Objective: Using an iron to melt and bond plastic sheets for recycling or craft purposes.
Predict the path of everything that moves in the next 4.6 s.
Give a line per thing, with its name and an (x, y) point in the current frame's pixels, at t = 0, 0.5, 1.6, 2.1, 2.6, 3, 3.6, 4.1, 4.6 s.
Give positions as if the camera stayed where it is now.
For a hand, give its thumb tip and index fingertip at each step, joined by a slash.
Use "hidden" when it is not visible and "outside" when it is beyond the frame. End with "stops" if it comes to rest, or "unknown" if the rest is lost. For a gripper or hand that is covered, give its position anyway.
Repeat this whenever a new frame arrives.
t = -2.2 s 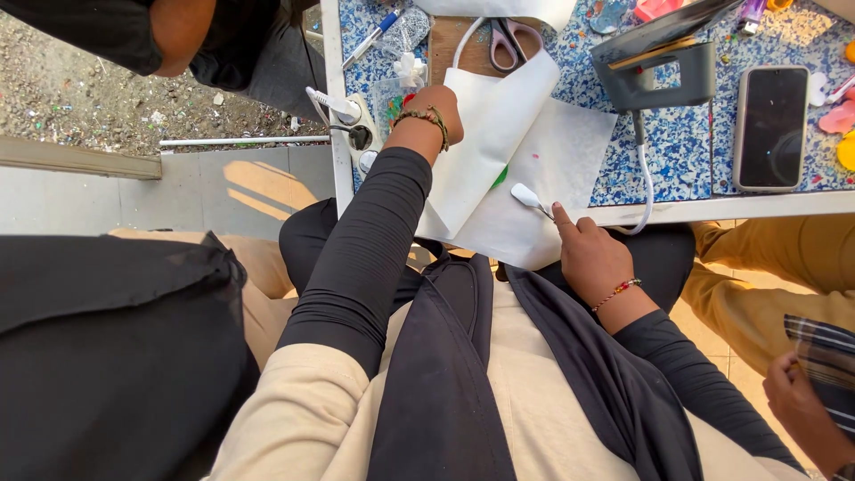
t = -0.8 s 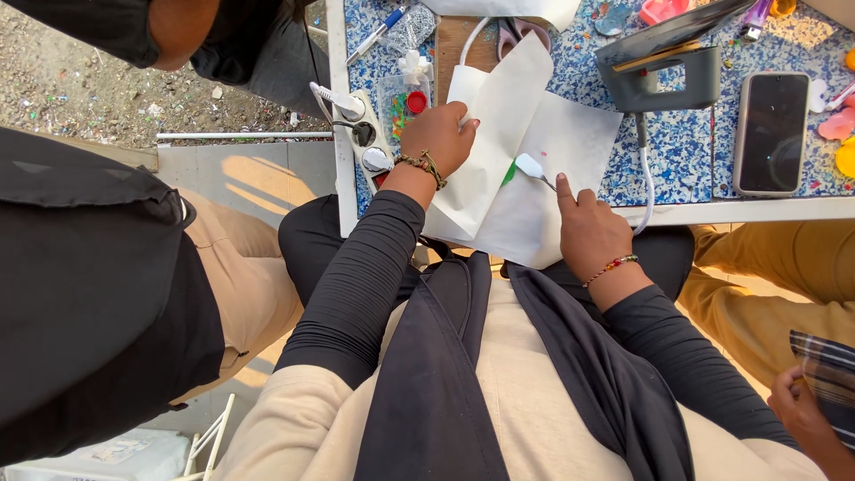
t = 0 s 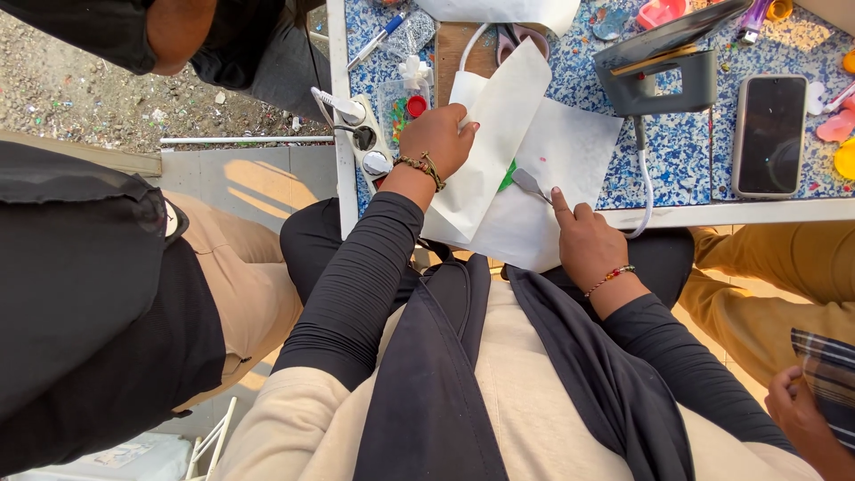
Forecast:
folded white parchment paper: (509, 166) (510, 166) (480, 160) (468, 154) (461, 149) (460, 154) (528, 155) (552, 154) (550, 154)
green melted plastic piece: (508, 175) (508, 175) (451, 145) (418, 129) (405, 133) (403, 143) (480, 150) (556, 156) (556, 156)
metal palette knife: (542, 196) (547, 197) (523, 228) (537, 219) (596, 211) (618, 180) (623, 166) (643, 164) (577, 192)
left hand: (474, 126)/(459, 131) (474, 124)/(459, 127) (388, 75)/(370, 72) (348, 67)/(328, 72) (327, 98)/(321, 114) (317, 110)/(315, 124) (491, 123)/(479, 136) (496, 138)/(476, 146) (500, 146)/(474, 158)
right hand: (567, 228)/(555, 188) (561, 233)/(559, 193) (536, 248)/(534, 209) (549, 241)/(561, 191) (584, 233)/(625, 219) (606, 211)/(637, 189) (617, 195)/(644, 167) (627, 192)/(654, 165) (582, 227)/(586, 197)

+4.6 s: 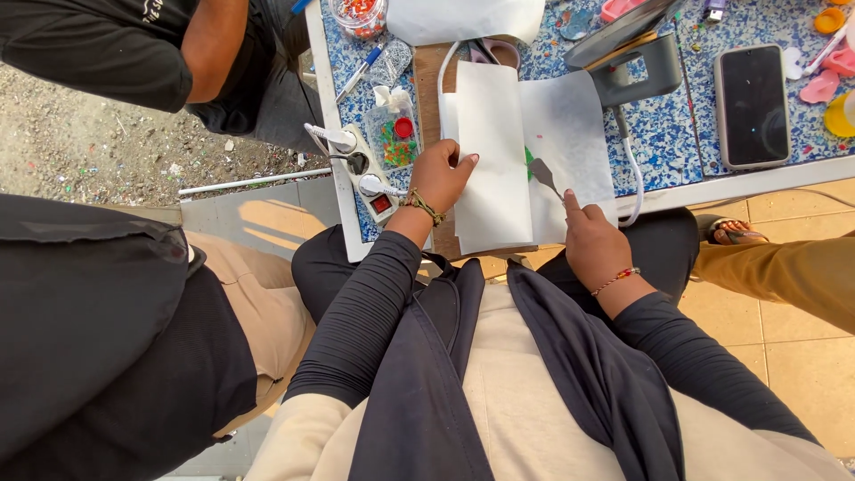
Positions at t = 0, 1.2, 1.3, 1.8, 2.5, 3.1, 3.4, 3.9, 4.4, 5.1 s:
folded white parchment paper: (524, 158) (519, 157) (502, 155) (442, 170) (437, 169) (429, 175) (426, 176) (429, 176) (431, 176) (424, 184)
green melted plastic piece: (529, 163) (529, 163) (529, 163) (529, 163) (482, 162) (462, 153) (450, 166) (465, 161) (461, 163) (458, 160)
metal palette knife: (556, 191) (545, 194) (546, 193) (572, 188) (527, 208) (508, 173) (501, 181) (497, 172) (510, 175) (506, 191)
left hand: (475, 157)/(452, 171) (453, 156)/(437, 166) (413, 149)/(401, 148) (299, 184)/(287, 180) (477, 264)/(490, 239) (470, 263)/(483, 242) (467, 265)/(484, 245) stops
right hand: (566, 224)/(565, 195) (552, 214)/(557, 206) (554, 214)/(559, 207) (580, 208)/(574, 202) (539, 229)/(540, 217) (522, 192)/(524, 185) (518, 196)/(518, 183) (514, 197)/(513, 172) (528, 192)/(526, 176) (518, 206)/(519, 192)

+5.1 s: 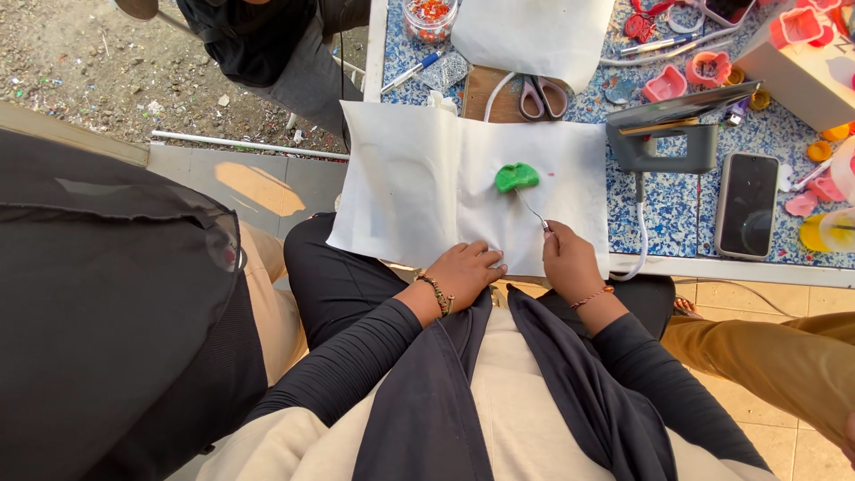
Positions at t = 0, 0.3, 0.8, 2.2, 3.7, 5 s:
green melted plastic piece: (516, 176) (529, 172) (507, 196) (509, 196) (481, 203) (517, 179)
metal palette knife: (537, 216) (554, 205) (550, 214) (524, 214) (501, 236) (547, 212)
right hand: (547, 234)/(548, 221) (568, 226)/(567, 211) (566, 241)/(565, 217) (531, 240)/(534, 212) (525, 259)/(514, 236) (580, 242)/(559, 222)

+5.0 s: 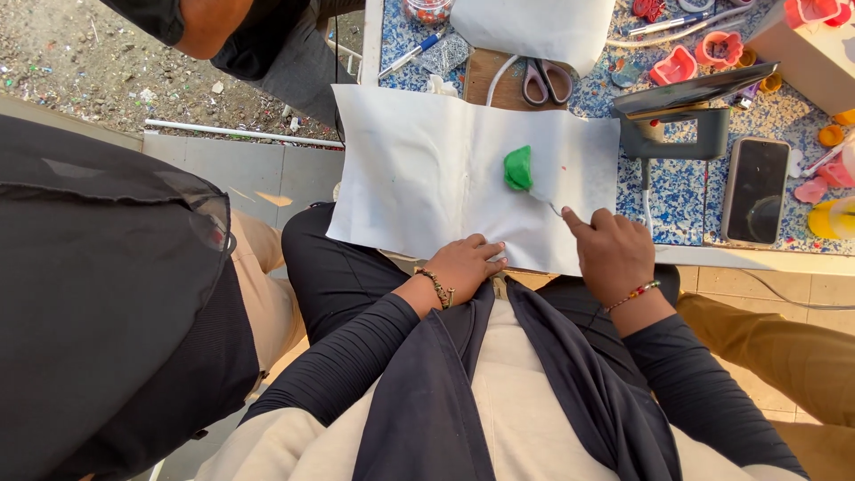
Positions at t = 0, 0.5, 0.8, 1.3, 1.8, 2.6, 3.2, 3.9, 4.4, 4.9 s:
green melted plastic piece: (518, 168) (515, 165) (521, 180) (520, 180) (522, 179) (520, 179) (520, 179) (516, 180) (518, 180) (523, 190)
metal palette knife: (549, 203) (554, 177) (569, 185) (533, 198) (551, 192) (559, 190) (561, 200) (541, 223) (549, 216) (553, 203)
right hand: (582, 234)/(562, 213) (564, 194)/(564, 179) (578, 204)/(578, 193) (552, 226)/(551, 199) (571, 205)/(554, 204) (578, 198)/(572, 195) (575, 217)/(567, 206) (554, 249)/(552, 222) (561, 236)/(560, 220) (564, 230)/(562, 207)

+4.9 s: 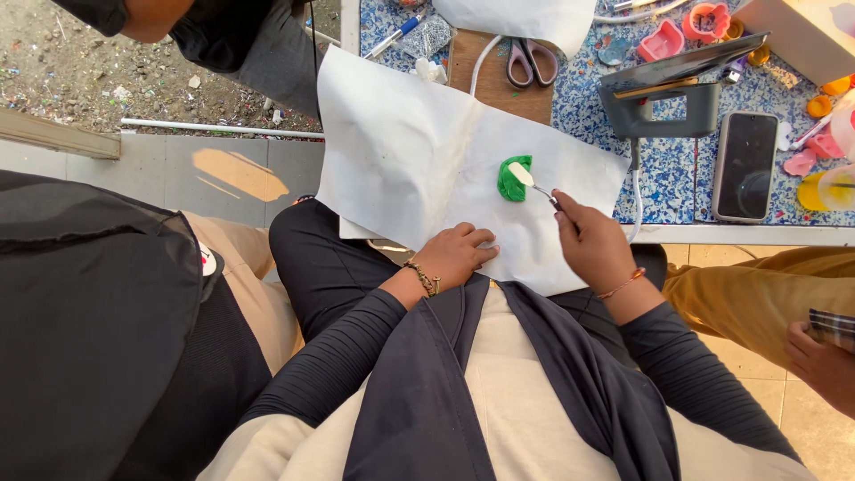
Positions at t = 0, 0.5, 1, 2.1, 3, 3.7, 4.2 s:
folded white parchment paper: (462, 171) (458, 175) (448, 177) (477, 178) (570, 182) (557, 191) (557, 191)
metal palette knife: (542, 191) (524, 203) (557, 196) (624, 198) (629, 207) (705, 193) (674, 171)
left hand: (473, 263)/(497, 250) (474, 260)/(493, 254) (441, 215)/(447, 198) (322, 130)/(305, 130) (552, 122)/(533, 87) (489, 228)/(490, 182) (490, 222)/(489, 178)
right hand: (555, 217)/(552, 195) (545, 232)/(540, 201) (555, 224)/(563, 198) (623, 218)/(635, 205) (625, 226)/(633, 223) (679, 221)/(697, 207) (674, 196)/(691, 176)

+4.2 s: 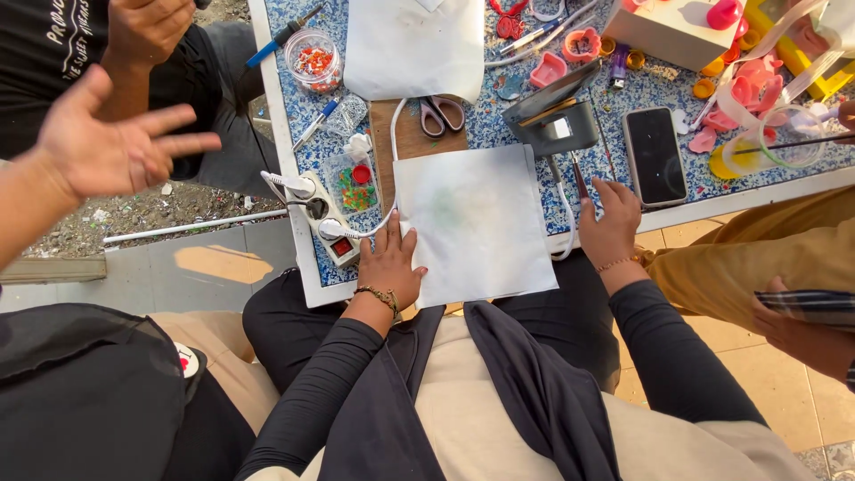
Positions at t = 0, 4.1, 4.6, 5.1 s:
clear plastic cup with yellow drink: (759, 150) hidden hidden (779, 406)
left hand: (420, 268)/(410, 227) (289, 290)/(252, 290) stops

